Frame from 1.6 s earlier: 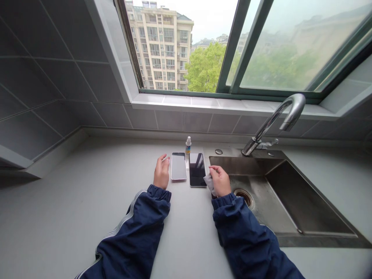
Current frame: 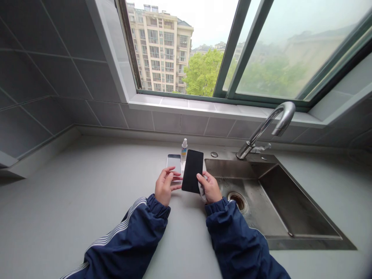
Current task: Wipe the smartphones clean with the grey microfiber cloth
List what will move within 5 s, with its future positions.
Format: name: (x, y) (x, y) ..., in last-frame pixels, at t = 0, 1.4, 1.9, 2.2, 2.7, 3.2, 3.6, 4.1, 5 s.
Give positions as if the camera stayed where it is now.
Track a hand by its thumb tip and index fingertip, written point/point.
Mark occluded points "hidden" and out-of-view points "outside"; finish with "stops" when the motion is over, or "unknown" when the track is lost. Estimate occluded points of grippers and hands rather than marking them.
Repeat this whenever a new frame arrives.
white-backed smartphone: (192, 171) (184, 183) (186, 186) (188, 191) (188, 191) (190, 195) stops
grey microfiber cloth: (202, 188) (191, 184) (191, 184) (194, 180) (196, 177) (199, 179) (196, 180) (195, 183) (198, 179)
left hand: (175, 171)/(176, 168) (174, 172)/(194, 179) (175, 172)/(197, 177) (179, 174)/(199, 179) (183, 174)/(201, 176) (184, 177)/(201, 180) stops
right hand: (197, 173)/(195, 174) (189, 204)/(183, 192) (186, 209)/(181, 189) (186, 205)/(184, 181) (191, 197)/(192, 176) (194, 195)/(196, 174) (193, 196)/(193, 176) (189, 201)/(190, 179) (193, 196)/(194, 176)

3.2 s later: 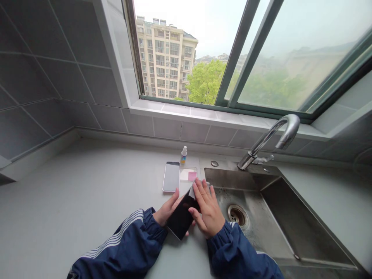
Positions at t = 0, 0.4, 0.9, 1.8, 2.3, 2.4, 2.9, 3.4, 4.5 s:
grey microfiber cloth: (197, 191) (194, 193) (192, 196) (196, 191) (193, 193) (191, 198) (192, 193) (192, 196) (191, 197)
right hand: (191, 209)/(194, 186) (190, 210)/(190, 188) (186, 215)/(188, 191) (190, 210)/(192, 188) (188, 213)/(187, 191) (185, 217)/(185, 193) stops

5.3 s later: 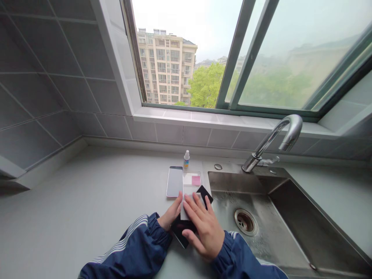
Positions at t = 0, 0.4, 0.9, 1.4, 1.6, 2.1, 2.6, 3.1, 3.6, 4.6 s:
white-backed smartphone: (191, 217) (191, 215) (189, 214) (188, 211) (189, 210) (189, 214) (188, 220) (188, 221) (188, 218) (191, 208)
grey microfiber cloth: (189, 207) (196, 199) (200, 197) (200, 198) (193, 209) (201, 196) (199, 194) (197, 198) stops
right hand: (187, 225)/(187, 200) (191, 221)/(191, 196) (199, 210)/(197, 189) (199, 209)/(195, 193) (188, 229)/(184, 205) (200, 207)/(197, 189) (197, 209)/(196, 189) (195, 214)/(193, 193) stops

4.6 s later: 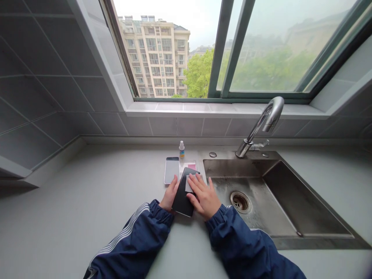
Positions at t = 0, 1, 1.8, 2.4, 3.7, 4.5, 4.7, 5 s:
white-backed smartphone: (186, 192) (185, 193) (181, 186) (186, 194) (186, 195) (188, 192) (188, 196) (188, 199)
grey microfiber cloth: (192, 184) (190, 183) (179, 203) (192, 178) (190, 183) (192, 175) (197, 171) (190, 176)
left hand: (179, 174)/(193, 174) (174, 175)/(193, 175) (169, 173)/(190, 173) (182, 179)/(196, 184) (182, 179)/(195, 181) (180, 177)/(195, 176) (186, 182)/(199, 184) (187, 183)/(196, 177)
right hand: (190, 195)/(186, 180) (189, 197)/(188, 178) (184, 216)/(177, 208) (197, 194)/(190, 180) (194, 199)/(188, 187) (191, 196)/(191, 177) (192, 194)/(195, 173) (189, 203)/(189, 178)

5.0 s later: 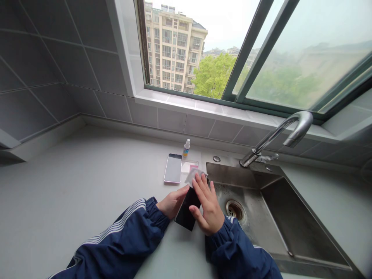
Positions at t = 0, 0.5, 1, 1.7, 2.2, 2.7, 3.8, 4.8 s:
white-backed smartphone: (190, 201) (189, 185) (187, 188) (189, 193) (188, 192) (195, 194) (194, 194) (188, 193)
grey microfiber cloth: (195, 178) (181, 196) (179, 207) (198, 176) (193, 184) (206, 185) (207, 180) (202, 182)
left hand: (191, 185)/(201, 180) (183, 176)/(195, 190) (181, 175)/(199, 185) (186, 179)/(199, 181) (188, 181)/(194, 173) (195, 190)/(193, 174) (190, 196)/(195, 183) (183, 179)/(200, 184)
right hand: (191, 207)/(194, 180) (183, 233)/(178, 202) (184, 238)/(176, 217) (194, 198)/(197, 177) (192, 203)/(193, 181) (202, 189)/(201, 179) (203, 187)/(206, 181) (207, 188)/(206, 181)

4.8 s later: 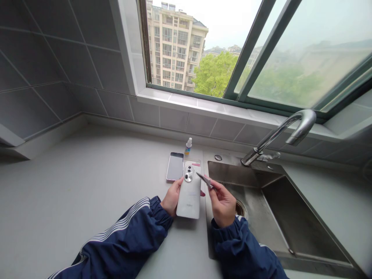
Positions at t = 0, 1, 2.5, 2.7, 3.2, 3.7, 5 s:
white-backed smartphone: (190, 191) (190, 193) (190, 200) (190, 201) (191, 200) (190, 196) (192, 202)
grey microfiber cloth: (205, 181) (189, 193) (207, 176) (206, 177) (201, 174) (192, 193) (201, 175)
left hand: (186, 177)/(202, 182) (187, 178)/(199, 184) (184, 175)/(208, 188) (185, 176)/(209, 189) (189, 178)/(208, 183) (183, 175)/(203, 179) (186, 179)/(210, 188)
right hand: (210, 187)/(209, 180) (187, 213)/(182, 195) (204, 190)/(208, 173) (203, 190)/(206, 173) (197, 195)/(200, 176) (192, 207)/(185, 195) (201, 193)/(202, 174)

